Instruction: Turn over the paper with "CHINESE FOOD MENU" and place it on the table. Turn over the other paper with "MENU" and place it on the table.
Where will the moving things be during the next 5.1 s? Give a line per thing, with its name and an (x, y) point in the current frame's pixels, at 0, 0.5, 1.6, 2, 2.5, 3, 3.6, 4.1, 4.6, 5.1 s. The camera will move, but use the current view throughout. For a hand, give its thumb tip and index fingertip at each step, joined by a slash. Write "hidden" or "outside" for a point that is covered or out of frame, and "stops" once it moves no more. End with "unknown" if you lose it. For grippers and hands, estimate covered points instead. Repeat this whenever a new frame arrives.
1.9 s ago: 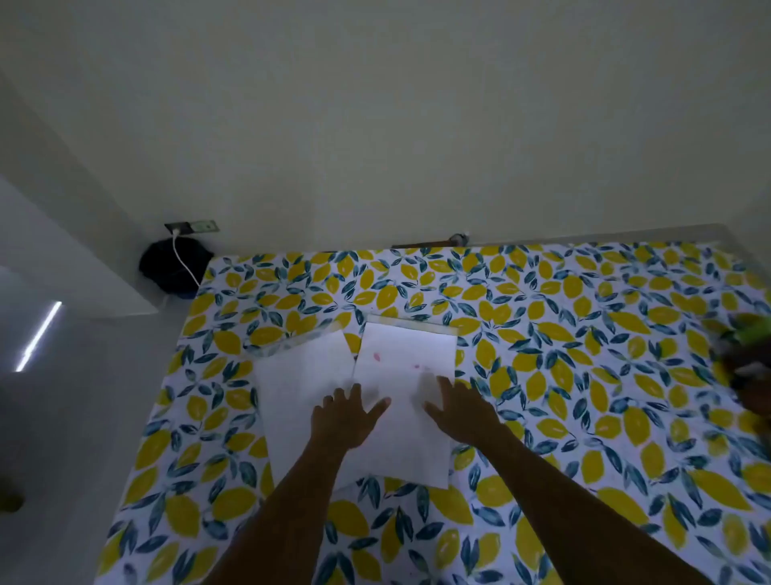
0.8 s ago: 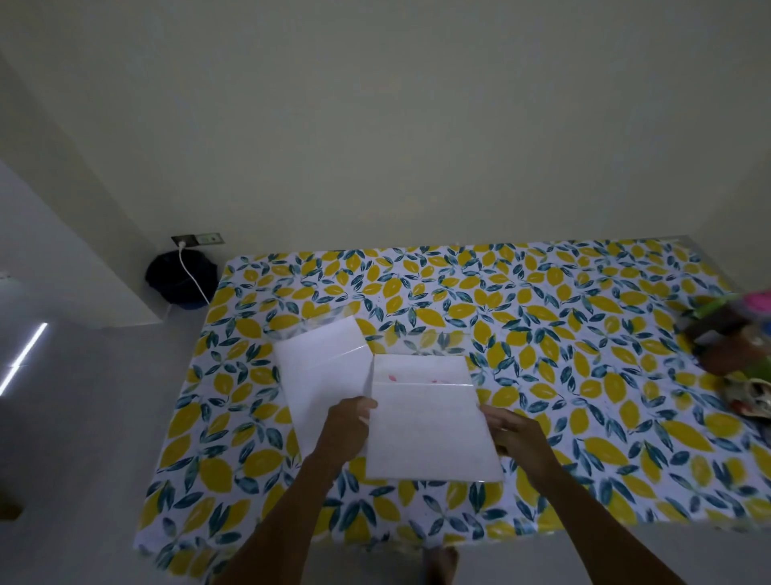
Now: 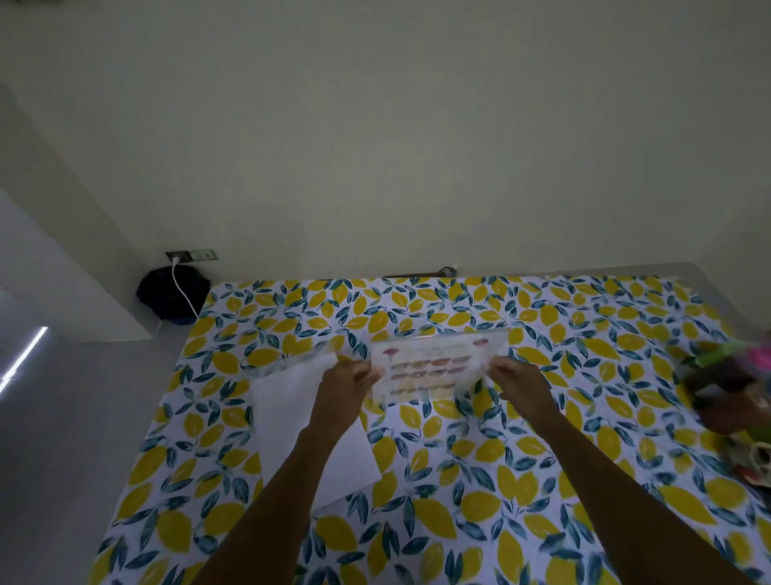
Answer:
Chinese food menu in clear stand: (436, 367) (425, 337) stops
Thai food menu in clear stand: (308, 428) (308, 428) (308, 428) (304, 435) (299, 456) (286, 492) (283, 394) (293, 358) (298, 352) (299, 351)
left hand: (380, 366)/(361, 388) (375, 339)/(371, 352) (266, 428)/(256, 428) (244, 431)/(253, 437) (236, 453)/(247, 446) (215, 495)/(225, 484) (221, 415)/(209, 424) (234, 362)/(240, 364) (239, 355)/(244, 357) (240, 354)/(242, 358)
right hand: (484, 363)/(483, 367) (475, 341)/(474, 346) (350, 412)/(369, 414) (344, 423)/(354, 419) (359, 446)/(344, 437) (351, 483)/(347, 465) (344, 393)/(348, 403) (352, 363)/(350, 369) (353, 357)/(352, 357) (353, 356)/(353, 365)

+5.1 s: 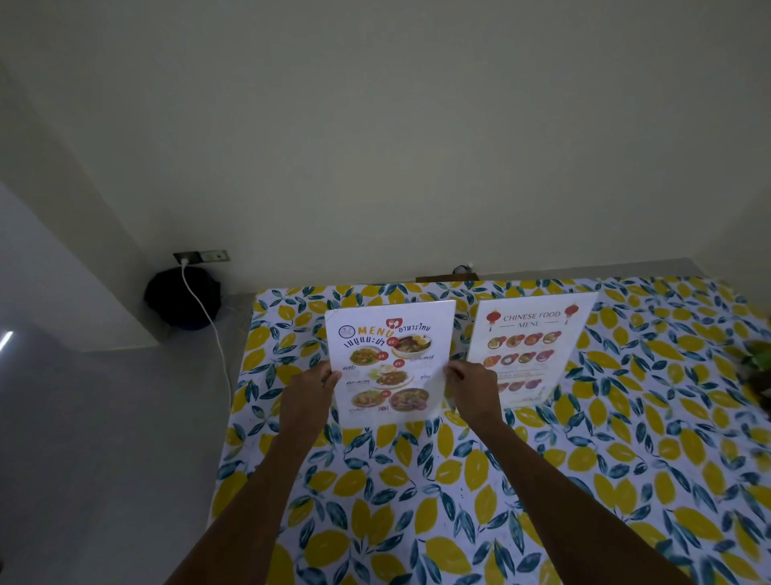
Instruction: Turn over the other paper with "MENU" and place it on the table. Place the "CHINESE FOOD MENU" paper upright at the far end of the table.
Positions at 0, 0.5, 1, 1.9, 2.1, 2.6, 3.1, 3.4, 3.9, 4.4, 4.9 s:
Chinese food menu in clear stand: (525, 351) (525, 351) (525, 351) (515, 350) (520, 345) (633, 277) (713, 244) (711, 255) (701, 255) (708, 254) (701, 265)
left hand: (337, 371)/(336, 375) (348, 383)/(334, 373) (418, 424)/(377, 402) (485, 377)/(470, 371) (489, 363)/(480, 369) (618, 294)/(603, 297) (709, 254)/(694, 260) (706, 261)/(694, 268) (702, 262)/(690, 271) (716, 257)/(687, 268) (753, 269)/(716, 272)
right hand: (450, 368)/(448, 378) (456, 377)/(452, 375) (538, 414)/(532, 407) (570, 365)/(571, 362) (575, 353)/(585, 359) (691, 285)/(690, 284) outside outside (768, 264)/(764, 269) outside outside

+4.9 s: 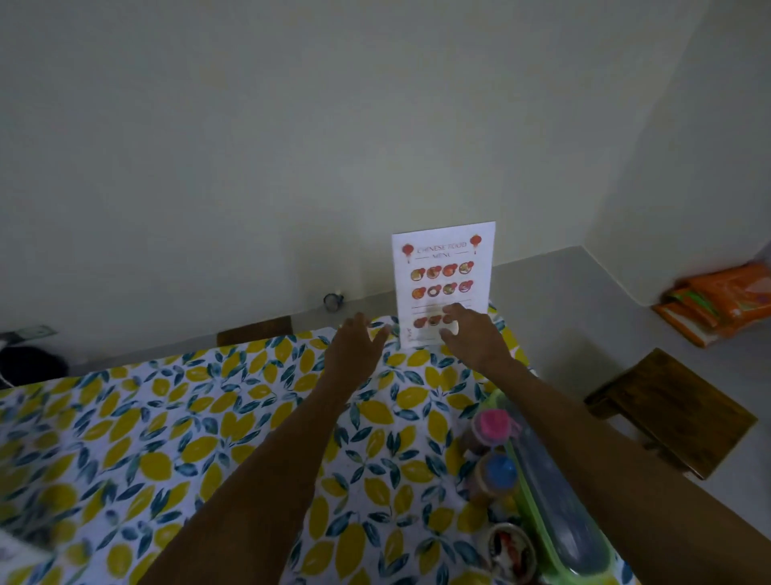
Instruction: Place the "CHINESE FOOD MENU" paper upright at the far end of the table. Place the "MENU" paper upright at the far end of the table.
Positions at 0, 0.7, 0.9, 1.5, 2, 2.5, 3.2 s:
Thai food menu in clear stand: (14, 557) (14, 557) (14, 557) outside outside outside outside
left hand: (383, 328)/(366, 330) (73, 502)/(61, 479) outside outside outside outside outside
right hand: (437, 333)/(442, 316) (122, 477)/(136, 434) (33, 523)/(53, 474) outside/(1, 483) outside outside outside

